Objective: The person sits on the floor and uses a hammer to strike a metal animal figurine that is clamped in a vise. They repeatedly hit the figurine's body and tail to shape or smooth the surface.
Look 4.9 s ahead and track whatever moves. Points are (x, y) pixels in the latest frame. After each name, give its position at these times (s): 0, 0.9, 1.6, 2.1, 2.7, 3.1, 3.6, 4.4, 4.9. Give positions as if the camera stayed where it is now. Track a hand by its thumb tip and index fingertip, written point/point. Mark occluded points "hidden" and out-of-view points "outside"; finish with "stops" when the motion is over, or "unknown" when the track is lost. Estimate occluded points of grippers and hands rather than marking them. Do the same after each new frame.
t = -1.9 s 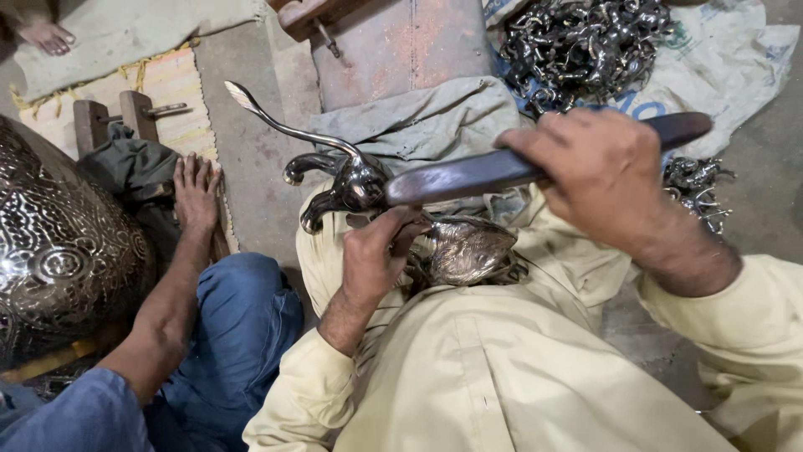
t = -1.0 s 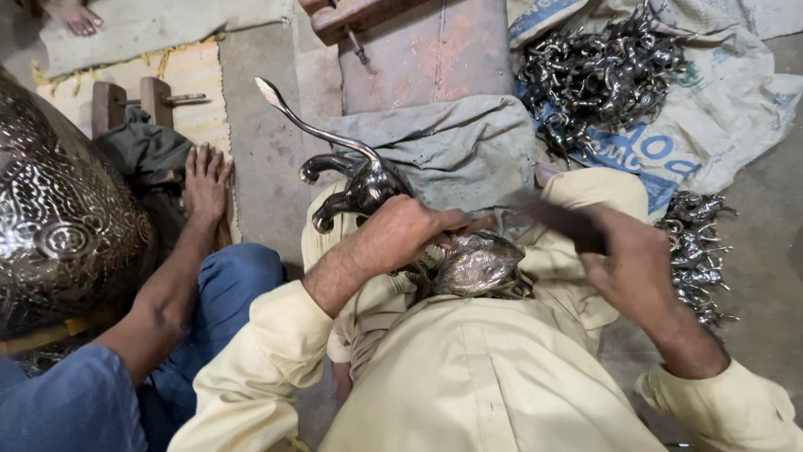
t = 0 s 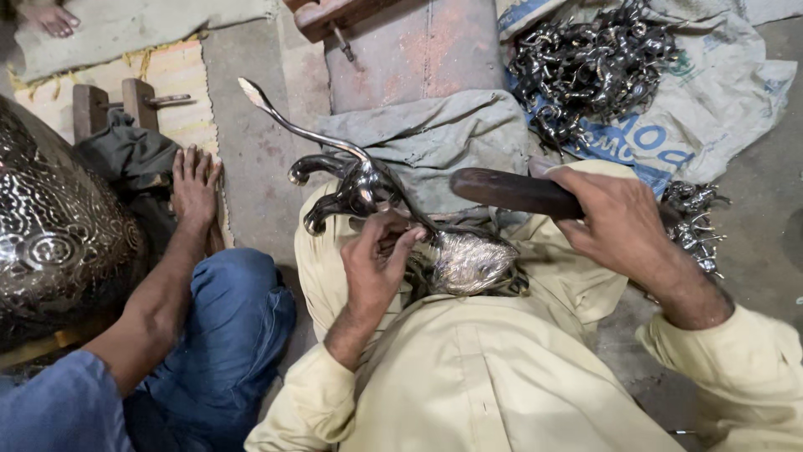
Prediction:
dark wooden mallet stick: (565, 201) (591, 152) (607, 170) (577, 206) (578, 182) (527, 137) (584, 146) (583, 182) (585, 167)
small engraving chisel: (390, 226) (432, 206) (442, 194) (461, 213) (449, 199) (407, 212) (442, 200) (460, 201) (446, 194)
left hand: (417, 227)/(404, 214) (434, 223)/(429, 197) (445, 223)/(437, 195) (448, 233)/(453, 210) (446, 223)/(440, 195) (426, 220)/(412, 205) (445, 221)/(437, 197) (451, 225)/(450, 199) (446, 217)/(436, 194)
right hand: (563, 215)/(551, 177) (576, 161)/(560, 136) (575, 201)/(589, 173) (572, 220)/(573, 181) (579, 199)/(565, 156) (514, 153)/(503, 118) (573, 156)/(550, 126) (570, 192)/(581, 156) (577, 179)/(559, 142)

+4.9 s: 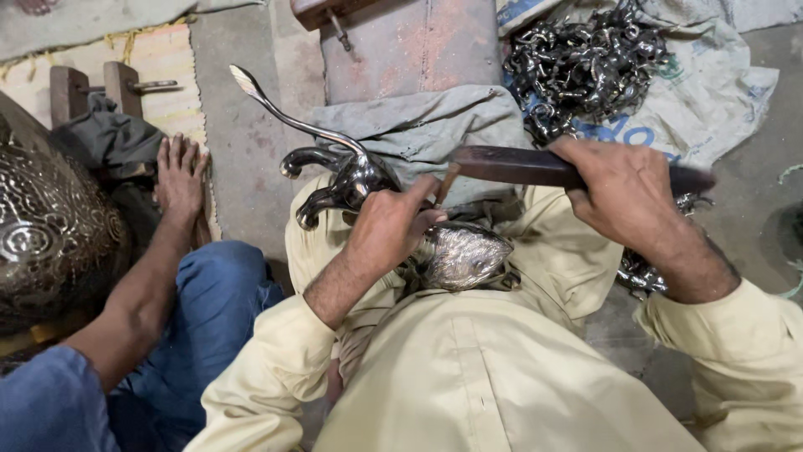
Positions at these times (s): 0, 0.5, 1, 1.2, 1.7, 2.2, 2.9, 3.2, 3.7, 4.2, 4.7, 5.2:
dark wooden mallet stick: (581, 171) (558, 174) (539, 215) (532, 210) (565, 183) (512, 178) (544, 127) (556, 122) (571, 156) (561, 163) (516, 130) (545, 112)
small engraving chisel: (442, 193) (381, 173) (414, 167) (431, 168) (436, 175) (381, 197) (409, 186) (428, 180) (443, 186) (427, 178) (388, 198) (411, 177)
left hand: (441, 217)/(432, 193) (400, 195)/(387, 170) (418, 198)/(413, 165) (428, 197)/(426, 167) (431, 200)/(429, 168) (400, 206)/(384, 193) (417, 203)/(400, 183) (430, 206)/(423, 176) (430, 207)/(432, 184) (427, 203)/(421, 177) (405, 203)/(387, 193) (418, 197)/(404, 176)
right hand: (572, 182)/(556, 145) (536, 200)/(545, 168) (521, 237)/(521, 213) (515, 236)/(515, 208) (531, 199)/(542, 177) (508, 195)/(505, 158) (541, 143)/(517, 104) (549, 160)/(549, 121) (552, 175)/(561, 143) (563, 177)/(543, 137) (508, 128)/(492, 104) (546, 132)/(533, 93)

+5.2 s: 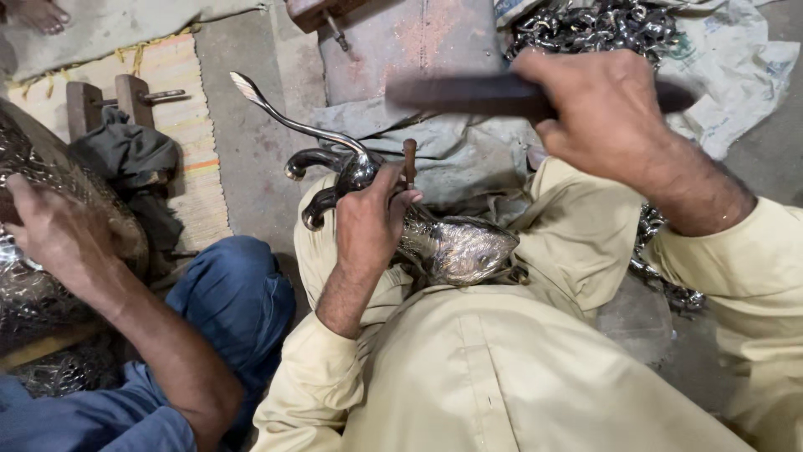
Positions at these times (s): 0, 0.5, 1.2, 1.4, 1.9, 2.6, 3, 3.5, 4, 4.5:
dark wooden mallet stick: (542, 95) (566, 128) (569, 76) (514, 104) (529, 81) (559, 234) (534, 245) (536, 243) (573, 218) (547, 193)
small engraving chisel: (409, 169) (431, 167) (386, 177) (385, 184) (396, 174) (265, 236) (294, 205) (290, 210) (298, 228) (358, 211)
left hand: (417, 189)/(401, 169) (425, 189)/(420, 161) (404, 186)/(387, 169) (402, 192)/(387, 183) (407, 191)/(391, 169) (280, 234)/(273, 224) (313, 200)/(302, 203) (311, 198)/(303, 209) (314, 237)/(309, 223) (386, 214)/(368, 207)
right hand: (544, 116)/(528, 76) (566, 141)/(552, 109) (536, 102)/(554, 69) (518, 110)/(514, 82) (535, 103)/(520, 60) (531, 272)/(526, 222) (502, 281)/(506, 253) (508, 275)/(519, 254) (557, 226)/(549, 218) (531, 222)/(524, 191)

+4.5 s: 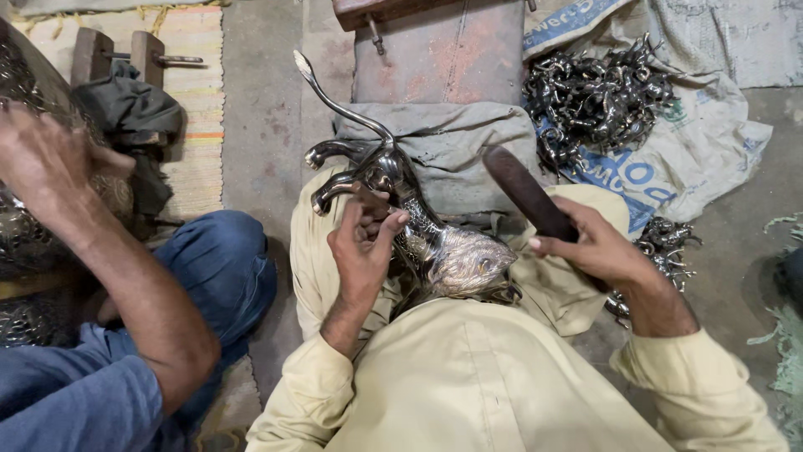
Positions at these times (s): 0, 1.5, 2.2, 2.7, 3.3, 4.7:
dark wooden mallet stick: (550, 220) (601, 137) (586, 188) (585, 187) (525, 127) (540, 130)
small engraving chisel: (375, 203) (414, 183) (455, 202) (420, 189) (386, 199) (404, 199)
left hand: (401, 211)/(385, 202) (422, 207)/(412, 181) (443, 222)/(450, 194) (425, 212)/(417, 180) (409, 216)/(390, 201) (418, 216)/(400, 204)
right hand: (531, 244)/(528, 215) (562, 172)/(576, 145) (586, 203)/(581, 170) (565, 201)/(582, 169) (505, 133)/(486, 107) (542, 150)/(532, 122)

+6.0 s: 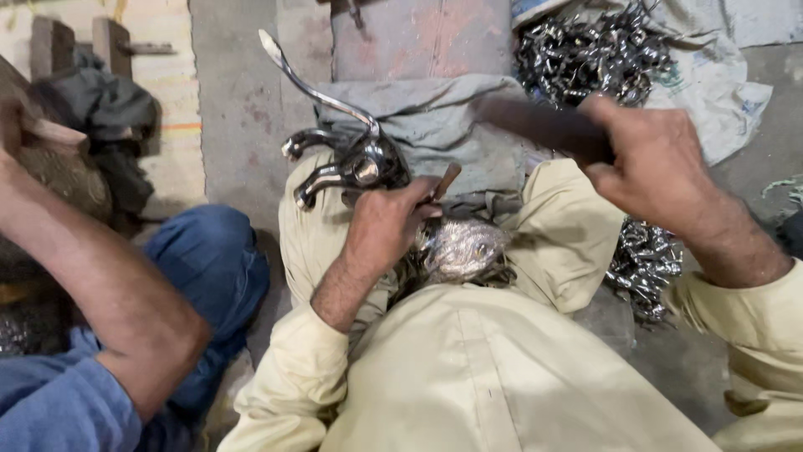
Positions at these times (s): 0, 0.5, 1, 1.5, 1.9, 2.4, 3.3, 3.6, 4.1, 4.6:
dark wooden mallet stick: (580, 136) (579, 155) (515, 123) (564, 116) (605, 158) (601, 195) (564, 133) (501, 132) (592, 115) (594, 177)
small engraving chisel: (440, 188) (400, 188) (388, 213) (424, 200) (435, 198) (460, 208) (402, 214) (388, 212) (427, 190) (462, 197)
left hand: (439, 211)/(437, 183) (417, 204)/(403, 187) (411, 215)/(393, 205) (431, 215)/(419, 188) (430, 217)/(430, 193) (432, 222)/(451, 202) (418, 220)/(404, 205) (413, 219)/(396, 209) (426, 211)/(423, 189) (447, 218)/(451, 193)
right hand: (585, 153)/(579, 121) (579, 173)/(562, 142) (496, 120)/(487, 104) (575, 131)/(555, 101) (593, 167)/(576, 137) (605, 197)/(602, 164) (516, 157)/(527, 128) (495, 139)/(478, 112) (563, 135)/(542, 102) (588, 188)/(582, 148)

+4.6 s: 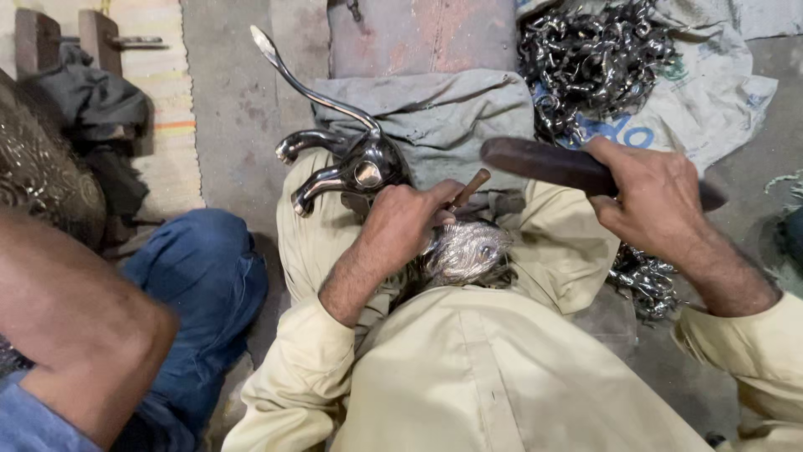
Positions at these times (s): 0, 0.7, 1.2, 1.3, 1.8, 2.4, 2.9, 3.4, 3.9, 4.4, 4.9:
metal lion figurine: (412, 220) (412, 220) (412, 220) (412, 220) (409, 219) (416, 190) (420, 165) (414, 155) stops
dark wooden mallet stick: (600, 175) (559, 128) (605, 224) (584, 254) hidden hidden hidden hidden hidden hidden (522, 236)
small engraving chisel: (465, 193) (411, 208) (301, 215) (296, 218) (342, 216) (359, 117) (372, 76) (320, 140) (314, 156) (334, 147) (332, 140)
left hand: (450, 215)/(455, 189) (424, 213)/(416, 201) (325, 215)/(320, 212) (325, 215)/(315, 220) (371, 204)/(351, 199) (398, 139)/(371, 126) (407, 100)/(379, 99) (331, 145)/(339, 155) (337, 169)/(323, 143) (357, 161)/(350, 137) (355, 157)/(345, 130)
right hand: (593, 186)/(588, 145) (537, 136)/(518, 112) (577, 228)/(584, 211) (570, 245)/(582, 218) (465, 273)/(479, 203) (466, 258)/(481, 197) (456, 246)/(492, 192) (505, 236)/(503, 198) (503, 195)/(501, 185) (465, 224)/(470, 223) (508, 229)/(501, 224)

